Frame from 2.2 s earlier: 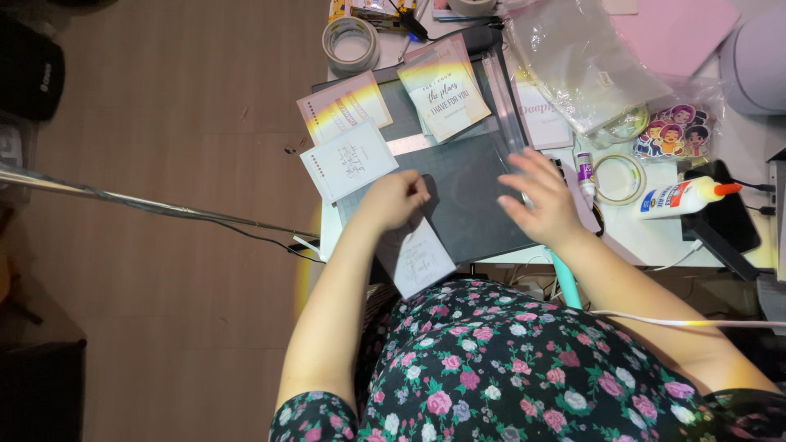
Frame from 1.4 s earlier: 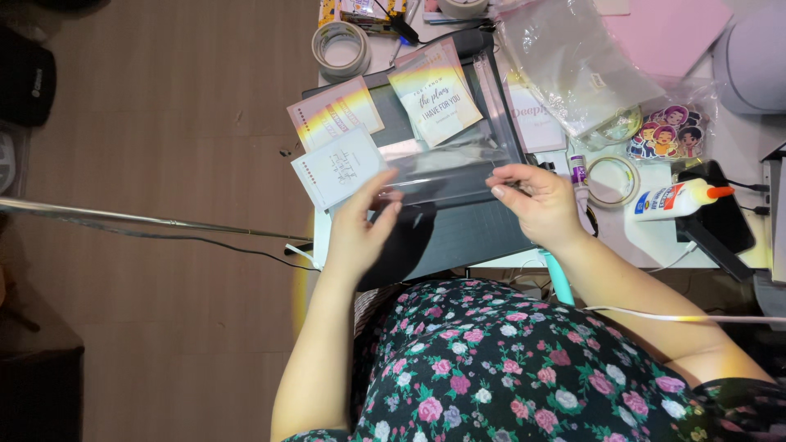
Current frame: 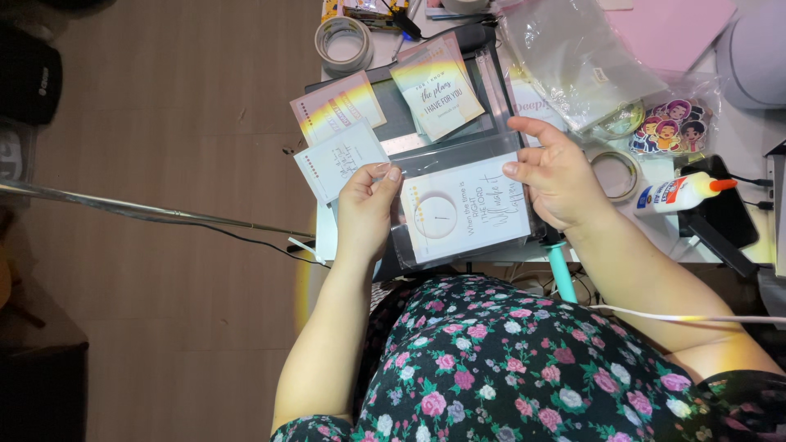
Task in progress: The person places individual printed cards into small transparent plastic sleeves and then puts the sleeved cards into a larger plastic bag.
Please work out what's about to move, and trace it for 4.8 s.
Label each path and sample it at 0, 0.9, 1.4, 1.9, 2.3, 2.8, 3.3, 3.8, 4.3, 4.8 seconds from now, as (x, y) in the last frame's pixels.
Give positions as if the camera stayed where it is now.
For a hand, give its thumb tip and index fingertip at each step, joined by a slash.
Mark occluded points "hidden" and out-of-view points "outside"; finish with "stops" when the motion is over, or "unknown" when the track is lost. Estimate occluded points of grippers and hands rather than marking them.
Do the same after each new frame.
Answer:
white quote card with a clock design: (465, 209) (474, 204) (484, 184) (488, 176) (488, 175) (488, 177) (480, 184) (463, 180) stops
clear plastic sleeve: (459, 200) (447, 203) (461, 194) (477, 191) (477, 191) (478, 193) (472, 194) (462, 191) stops
left hand: (391, 172)/(395, 173) (356, 193)/(401, 167) (365, 192)/(411, 173) (426, 217)/(419, 189) (423, 213)/(426, 194) (425, 219)/(426, 194) (410, 224)/(410, 195) (399, 225)/(396, 196) stops
right hand: (503, 169)/(509, 122) (512, 167)/(529, 116) (528, 148)/(541, 118) (535, 141)/(544, 120) (534, 136)/(543, 118) (533, 138)/(539, 125) (531, 147)/(534, 136) (511, 188)/(514, 123) (515, 182)/(528, 115) (512, 189)/(529, 120)

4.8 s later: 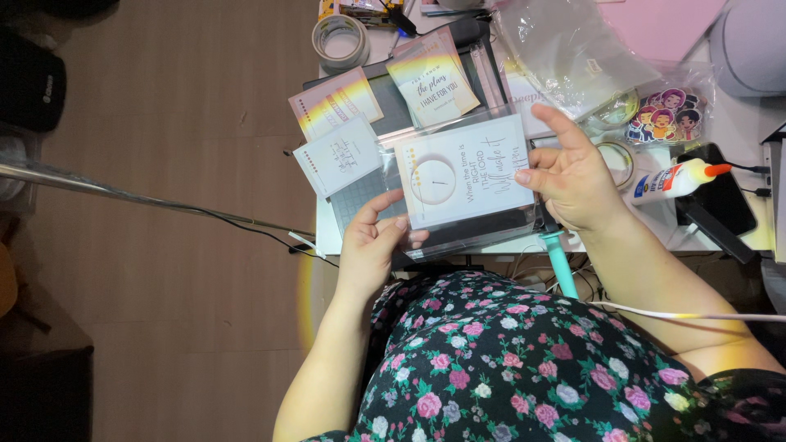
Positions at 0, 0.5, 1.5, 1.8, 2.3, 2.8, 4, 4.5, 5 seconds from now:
white quote card with a clock design: (464, 172) (461, 207) (455, 207) (451, 201) (450, 201) (447, 203) (447, 206) (446, 202) (451, 164)
clear plastic sleeve: (462, 183) (453, 203) (451, 214) (448, 210) (446, 210) (446, 211) (442, 213) (444, 204) (453, 161)
left hand: (403, 222)/(400, 193) (404, 213)/(402, 186) (415, 189)/(409, 184) (421, 211)/(419, 197) (425, 218)/(421, 198) (428, 222)/(422, 201) (422, 223)/(400, 193) (408, 181)/(411, 171) (396, 182)/(382, 170)
right hand: (514, 178)/(529, 111) (514, 205)/(515, 171) (490, 207)/(483, 189) (490, 204)/(484, 185) (493, 201)/(486, 183) (470, 204)/(461, 178) (473, 195)/(477, 152) (479, 186)/(490, 164) (493, 171)/(501, 148)

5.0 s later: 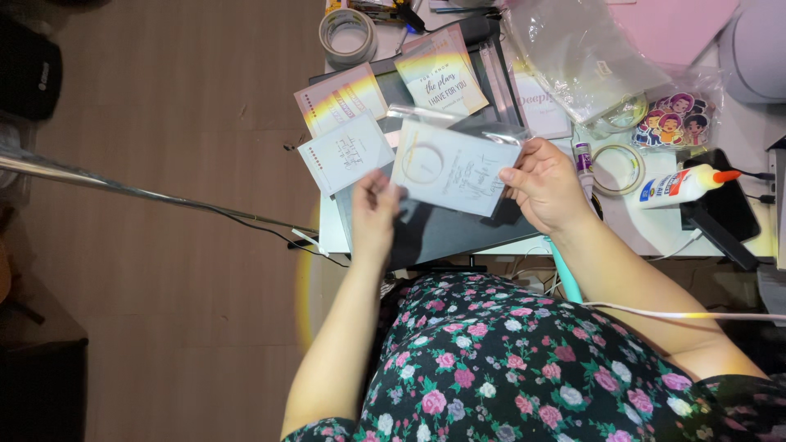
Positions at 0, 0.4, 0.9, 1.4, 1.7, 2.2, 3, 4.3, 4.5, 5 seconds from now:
white quote card with a clock design: (453, 168) (420, 183) (389, 203) (369, 220) (370, 226) stops
clear plastic sleeve: (454, 165) (439, 183) (425, 196) (418, 210) stops
pastel 'the plans I have for you' card: (442, 76) (442, 76) (442, 76) (442, 76) (442, 76) (435, 82) (447, 148) (408, 170) (409, 186) (400, 154)
left hand: (397, 184)/(383, 171) (394, 192)/(394, 185) (361, 198)/(357, 193) (353, 213)/(347, 204) (355, 217)/(347, 209) (370, 222)/(349, 199) (416, 168)/(404, 151) (379, 167)/(373, 160) (381, 178)/(376, 172) (369, 148)/(363, 144)
right hand: (495, 176)/(504, 152) (491, 201)/(499, 164) (503, 201)/(502, 201) (478, 217)/(481, 200) (479, 153)/(481, 146) (469, 107)/(488, 72) (493, 169)/(491, 159) (439, 129)/(434, 104) (440, 126)/(438, 108) (459, 94)/(457, 93)

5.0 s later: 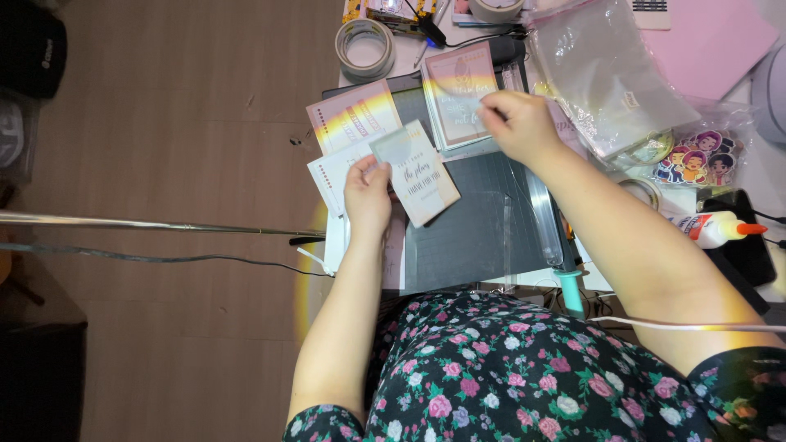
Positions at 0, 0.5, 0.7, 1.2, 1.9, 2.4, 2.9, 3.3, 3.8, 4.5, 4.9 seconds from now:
pastel 'the plans I have for you' card: (415, 173) (406, 140) (405, 143) (406, 128) (407, 138) stops
pink-bordered feather quote card: (463, 93) (491, 91) (496, 96) (520, 111) (514, 216) (582, 212) (563, 228) (554, 239) (555, 244) (541, 245) (551, 261)
left hand: (383, 164)/(376, 158) (400, 143)/(386, 125) (390, 142)/(385, 118) (431, 123)/(428, 109) (474, 195)/(482, 186) (510, 253)/(496, 214) (490, 243)/(482, 237) (490, 243)/(485, 239) (487, 233)/(479, 237) (494, 237)/(488, 229) (499, 241)/(501, 216)
right hand: (481, 111)/(478, 111) (548, 90)/(549, 86) (567, 97)/(568, 93) (609, 114)/(613, 113) (535, 210)/(544, 180) (602, 213)/(610, 195) (578, 221)/(582, 199) (566, 227)/(560, 205) (567, 231)/(560, 210) (548, 226)/(540, 197) (554, 234)/(539, 210)

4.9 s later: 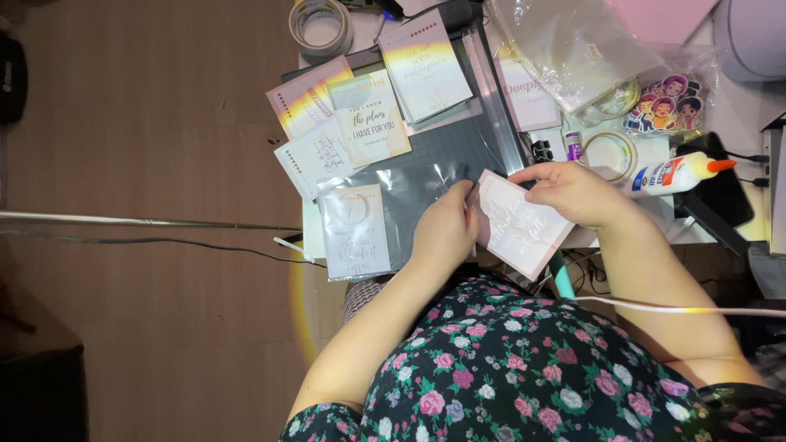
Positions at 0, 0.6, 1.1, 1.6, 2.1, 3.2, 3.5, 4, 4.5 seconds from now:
clear plastic sleeve: (397, 221) (405, 215) (410, 214) (405, 218) (403, 220) (408, 215) (411, 214) stops
pink-bordered feather quote card: (522, 223) (487, 181) (455, 202) (427, 213) (419, 218) stops
left hand: (471, 210)/(471, 186) (479, 211)/(471, 180) (414, 214)/(401, 184) (412, 236)/(388, 192) (401, 236)/(387, 194) (437, 249)/(413, 203) (445, 262)/(420, 208) (457, 265)/(438, 210) (434, 240)/(410, 200)
right hand: (526, 198)/(509, 177) (506, 174)/(505, 154) (486, 199)/(487, 182) (465, 210)/(467, 198) (463, 223)/(460, 208) (475, 209)/(458, 206) (475, 209)/(458, 207) (498, 180)/(484, 172) (423, 229)/(418, 189)

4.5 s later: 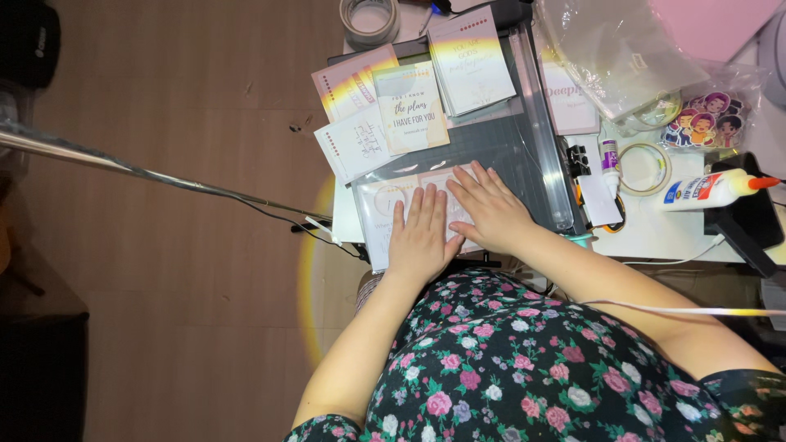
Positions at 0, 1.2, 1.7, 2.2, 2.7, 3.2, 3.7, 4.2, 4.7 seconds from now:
white quote card with a clock design: (393, 222) (393, 222) (396, 228) (446, 218) (454, 204) (425, 240) (428, 243) (423, 226) (405, 231)
clear plastic sleeve: (447, 209) (445, 211) (446, 216) (482, 163) (473, 153) (463, 197) (466, 213) (446, 207) (433, 207)
pink-bordered feather quote card: (456, 209) (456, 209) (460, 215) (482, 164) (473, 147) (467, 191) (478, 208) (530, 116) (501, 41)
left hand: (461, 236)/(441, 193) (444, 184)/(441, 162) (459, 184)/(448, 165) (441, 145)/(437, 140) (424, 137)/(419, 131) (447, 171)/(444, 161) (462, 186)/(460, 171) (405, 209)/(406, 196) (394, 215)/(405, 200)
right hand: (451, 224)/(449, 183) (463, 266)/(460, 228) (486, 249)/(475, 237) (530, 184)/(564, 134) (535, 140)/(540, 116) (526, 151)/(527, 138) (497, 192)/(495, 180) (557, 101)/(557, 99) (545, 60)/(543, 53)

